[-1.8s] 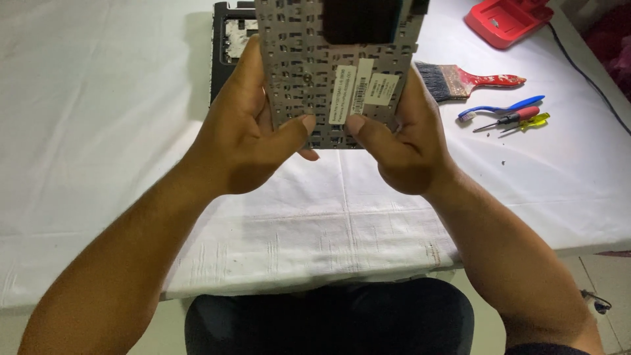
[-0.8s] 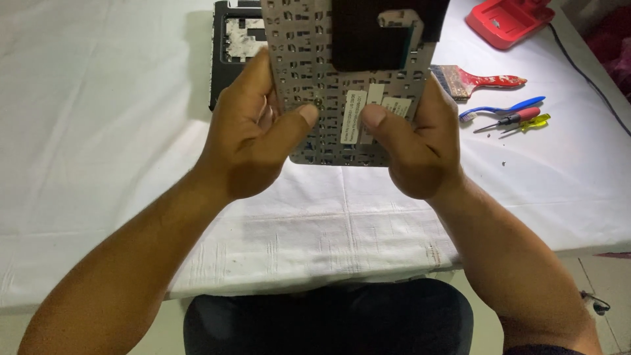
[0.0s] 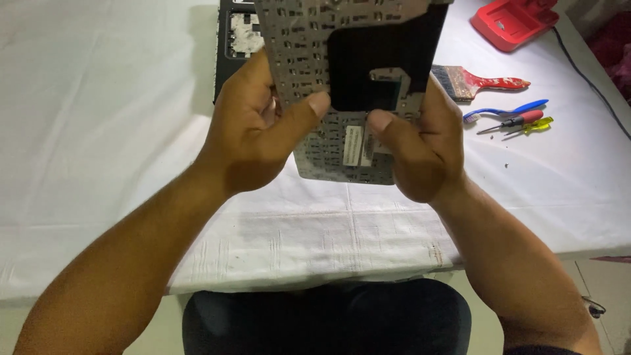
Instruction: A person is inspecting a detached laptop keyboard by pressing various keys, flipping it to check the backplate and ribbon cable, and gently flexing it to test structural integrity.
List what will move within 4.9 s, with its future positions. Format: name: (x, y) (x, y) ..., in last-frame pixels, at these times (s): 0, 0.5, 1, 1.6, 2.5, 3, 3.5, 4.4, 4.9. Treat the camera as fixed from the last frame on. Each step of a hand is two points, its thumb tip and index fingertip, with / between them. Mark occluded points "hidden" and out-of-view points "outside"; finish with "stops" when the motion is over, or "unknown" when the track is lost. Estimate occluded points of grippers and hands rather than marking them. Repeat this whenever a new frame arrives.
black laptop keyboard with silver backplate: (347, 74) (350, 89) (347, 107) (349, 124) (339, 128) (310, 90) (312, 99) (317, 106) (319, 101)
left hand: (321, 99)/(326, 67) (325, 101)/(333, 72) (323, 99)/(328, 62) (320, 95)/(337, 67) (309, 80)/(319, 48) (275, 45)/outside (257, 26)/(249, 17) (243, 35)/(252, 21) (268, 43)/(246, 13)
right hand: (379, 112)/(376, 98) (369, 110)/(374, 65) (374, 105)/(377, 61) (367, 112)/(380, 61) (364, 110)/(378, 62) (353, 101)/(359, 55) (342, 104)/(365, 72) (339, 111)/(366, 73) (345, 102)/(374, 71)

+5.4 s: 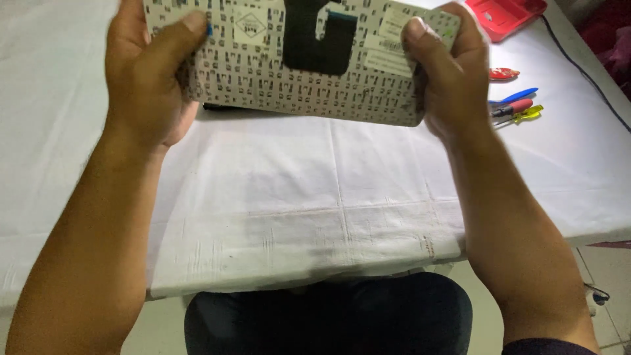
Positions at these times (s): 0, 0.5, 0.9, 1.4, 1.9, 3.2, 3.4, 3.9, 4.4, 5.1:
black laptop keyboard with silver backplate: (311, 54) (310, 54) (310, 57) (310, 53) (309, 55) (310, 51) (308, 52) (314, 48) (319, 9) (308, 24)
left hand: (195, 17)/outside (237, 41)/(223, 11) (236, 38)/(221, 15) (265, 61)/(221, 18) (256, 61)/(220, 24) (259, 60)/(233, 44) (252, 52)/(232, 33) (219, 59)/(220, 23) (196, 16)/(207, 5) (215, 41)/outside
right hand: (416, 24)/(430, 35) (398, 32)/(418, 40) (399, 35)/(421, 31) (378, 54)/(418, 33) (377, 60)/(418, 34) (384, 62)/(414, 38) (384, 62)/(412, 39) (409, 50)/(425, 16) (405, 40)/(421, 30) (391, 64)/outside

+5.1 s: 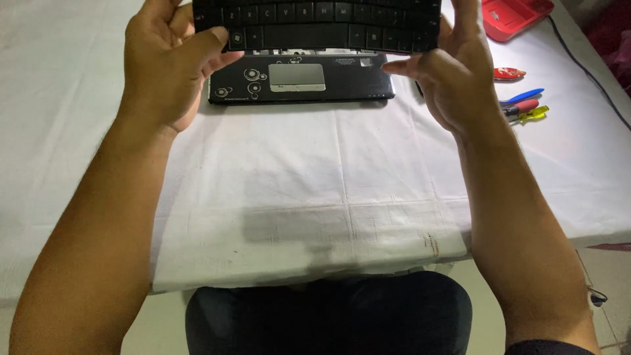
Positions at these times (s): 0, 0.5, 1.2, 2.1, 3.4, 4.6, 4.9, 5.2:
black laptop keyboard with silver backplate: (317, 18) (324, 31) (318, 52) (321, 50) (321, 50) (322, 126) (335, 170) (330, 131)
left hand: (223, 33)/outside (248, 47)/(202, 22) (230, 43)/(212, 32) (254, 44)/(257, 32) (265, 45)/(262, 61) (257, 115)/(282, 85) (281, 150)/(319, 132) (267, 113)/(292, 85)
right hand: (400, 61)/outside (390, 41)/(429, 32) (401, 72)/(413, 45) (386, 62)/(393, 42) (384, 47)/(382, 51) (443, 58)/(405, 96) (434, 82)/(361, 129) (436, 58)/(384, 100)

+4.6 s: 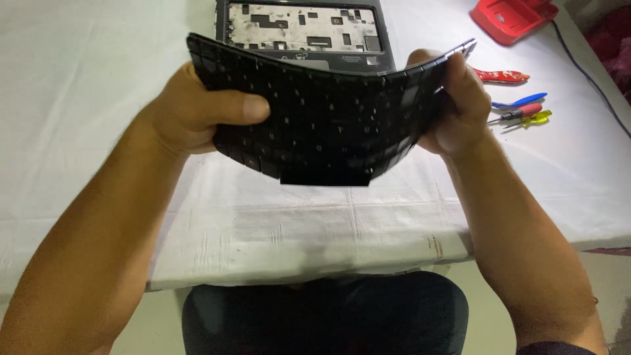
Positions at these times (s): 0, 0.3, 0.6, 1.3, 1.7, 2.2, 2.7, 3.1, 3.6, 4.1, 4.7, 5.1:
black laptop keyboard with silver backplate: (330, 123) (343, 169) (338, 129) (328, 67) (337, 47) (344, 36) (338, 46) (326, 65) (323, 71) (322, 63) (323, 81) (323, 99)
left hand: (265, 110)/(290, 80) (289, 147)/(327, 130) (274, 109)/(300, 80) (269, 46)/(257, 30) (272, 29)/(261, 34) (298, 56)/(286, 18) (275, 47)/(273, 35) (247, 64)/(260, 37) (244, 57)/(262, 51) (247, 47)/(254, 29) (243, 55)/(269, 47) (237, 69)/(274, 67)
right hand: (457, 58)/(415, 95) (450, 82)/(370, 128) (452, 58)/(394, 99) (451, 24)/(441, 44) (438, 24)/(440, 54) (383, 72)/(418, 41) (433, 29)/(416, 31) (499, 9)/(411, 9) (504, 12)/(420, 17) (481, 10)/(400, 12) (487, 15)/(401, 30) (466, 20)/(390, 43)

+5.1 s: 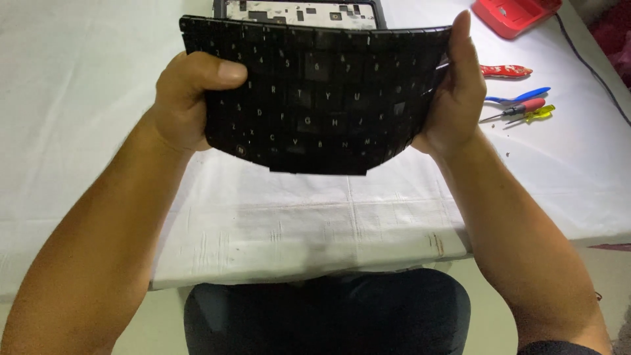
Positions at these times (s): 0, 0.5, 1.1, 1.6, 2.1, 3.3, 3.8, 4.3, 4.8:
black laptop keyboard with silver backplate: (320, 99) (316, 70) (323, 60) (347, 45) (367, 42) (353, 28) (368, 35) (361, 48) (343, 103)
left hand: (232, 69)/(270, 67) (239, 59)/(251, 32) (255, 48)/(244, 23) (297, 68)/(279, 33) (306, 84)/(301, 79) (300, 55)/(312, 34) (328, 81)/(348, 70) (317, 77)/outside (308, 63)/(303, 18)
right hand: (465, 16)/(388, 40) (458, 6)/(416, 26) (420, 29)/(434, 12) (413, 31)/outside (406, 22)/outside (441, 19)/outside (391, 48)/(391, 24) (387, 62)/(401, 22) (376, 76)/(362, 51)

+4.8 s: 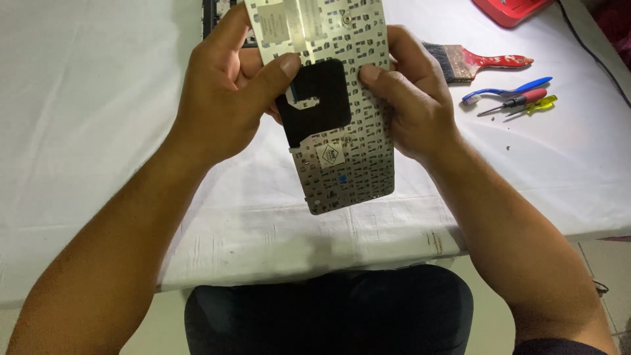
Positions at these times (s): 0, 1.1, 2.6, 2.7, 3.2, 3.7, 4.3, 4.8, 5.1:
black laptop keyboard with silver backplate: (335, 99) (329, 107) (401, 18) (348, 29) (327, 44) (322, 51) (342, 82) (330, 53) (359, 55)
left hand: (297, 59)/(292, 11) (312, 100)/(303, 20) (287, 50)/(308, 42) (228, 21)/(321, 42) (247, 32)/(260, 32) (256, 38)/(252, 26) (294, 75)/(311, 48) (288, 65)/(287, 2) (312, 83)/(316, 66)
right hand: (369, 70)/(354, 45) (359, 73)/(354, 50) (422, 25)/(441, 28) (412, 57)/(401, 49) (386, 53)/outside (409, 11)/outside (371, 51)/(386, 64) (400, 39)/(403, 47) (430, 15)/(418, 34)

